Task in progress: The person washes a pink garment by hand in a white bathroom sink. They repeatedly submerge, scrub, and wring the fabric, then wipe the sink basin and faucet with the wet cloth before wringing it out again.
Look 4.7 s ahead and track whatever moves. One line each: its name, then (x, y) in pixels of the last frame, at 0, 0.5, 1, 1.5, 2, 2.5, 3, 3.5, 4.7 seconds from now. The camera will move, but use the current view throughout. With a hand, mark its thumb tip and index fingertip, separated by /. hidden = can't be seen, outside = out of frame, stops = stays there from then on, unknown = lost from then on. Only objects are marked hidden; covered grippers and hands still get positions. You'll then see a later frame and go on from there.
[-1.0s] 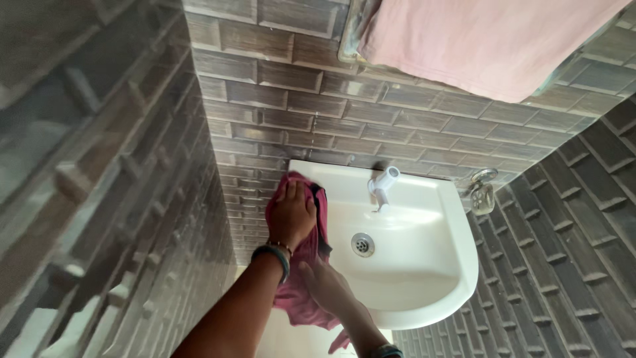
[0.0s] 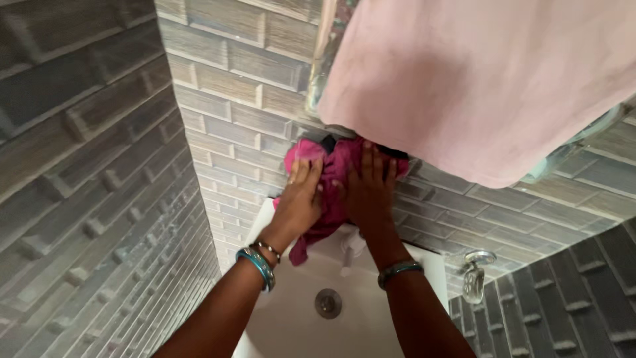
magenta cloth: (333, 184) (393, 198) (383, 197) (385, 237) (373, 230) (377, 240) (351, 225) (297, 215) (322, 255)
left hand: (318, 191)/(320, 159) (371, 219)/(389, 188) (360, 213)/(363, 187) (378, 242)/(389, 229) (352, 216)/(352, 209) (348, 218)/(346, 227) (315, 232)/(312, 222) (252, 205)/(252, 204) (289, 221)/(294, 217)
right hand: (332, 182)/(351, 156) (396, 201)/(423, 193) (372, 211)/(394, 187) (397, 252)/(401, 248) (384, 238)/(389, 228) (396, 254)/(392, 250) (382, 219)/(384, 230) (324, 227)/(327, 225) (355, 228)/(358, 216)

